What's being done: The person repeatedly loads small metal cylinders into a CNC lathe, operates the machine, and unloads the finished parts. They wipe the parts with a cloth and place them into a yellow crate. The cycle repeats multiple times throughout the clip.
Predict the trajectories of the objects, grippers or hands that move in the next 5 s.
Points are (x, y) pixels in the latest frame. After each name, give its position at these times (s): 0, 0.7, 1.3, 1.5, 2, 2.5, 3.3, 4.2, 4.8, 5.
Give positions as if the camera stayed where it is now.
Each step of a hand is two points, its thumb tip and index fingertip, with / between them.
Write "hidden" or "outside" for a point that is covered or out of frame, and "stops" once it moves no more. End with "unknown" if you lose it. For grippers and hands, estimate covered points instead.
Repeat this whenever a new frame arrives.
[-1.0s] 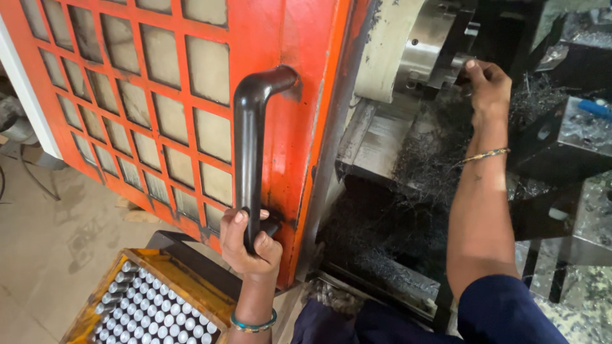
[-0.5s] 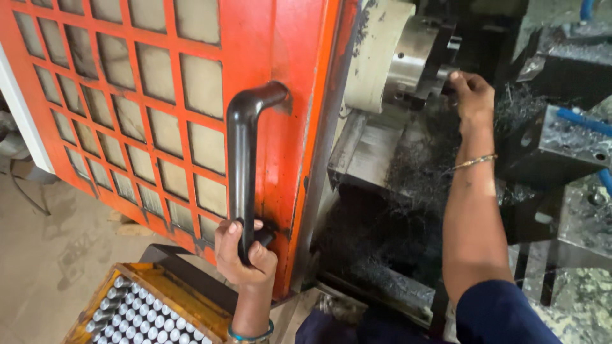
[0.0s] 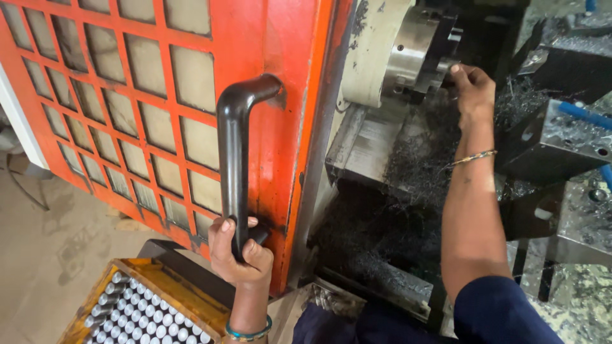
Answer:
orange sliding lathe door: (132, 91) (132, 91) (132, 91) (132, 91) (132, 91) (132, 91) (132, 91) (132, 91) (132, 91) (153, 104)
tangle of metal shavings: (518, 100) (518, 100) (518, 100) (518, 100) (507, 105) (466, 122) (357, 219) (359, 234) stops
left hand: (249, 239)/(227, 218) (249, 239)/(226, 218) (246, 239)/(225, 217) (246, 240)/(226, 218) (251, 238)/(232, 216) (252, 238)/(235, 214) (256, 236)/(237, 210) (264, 237)/(239, 210) (253, 232)/(236, 193) (250, 222)/(239, 192)
right hand: (454, 66)/(454, 67) (453, 66)/(452, 67) (449, 69)/(454, 64) (446, 65)/(454, 59) (480, 118)/(499, 106) (435, 121)/(438, 122) (335, 241)/(335, 242) (401, 246)/(405, 226) (392, 268)/(403, 265) (398, 281)/(402, 272)

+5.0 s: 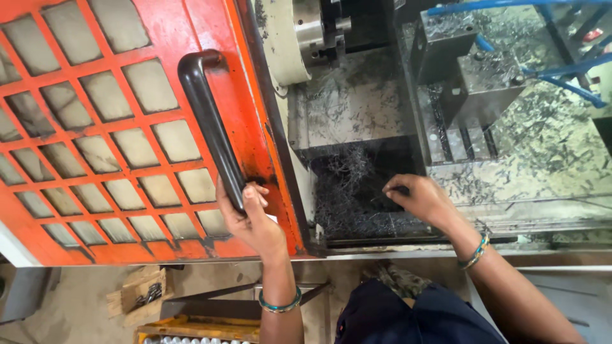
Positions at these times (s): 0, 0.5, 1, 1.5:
orange sliding lathe door: (126, 128) (168, 115) (363, 85) (582, 42)
left hand: (248, 189)/(228, 172) (307, 181)/(282, 162) (525, 191)/(476, 142) outside
right hand: (388, 194)/(388, 188) (452, 189)/(446, 176) outside outside

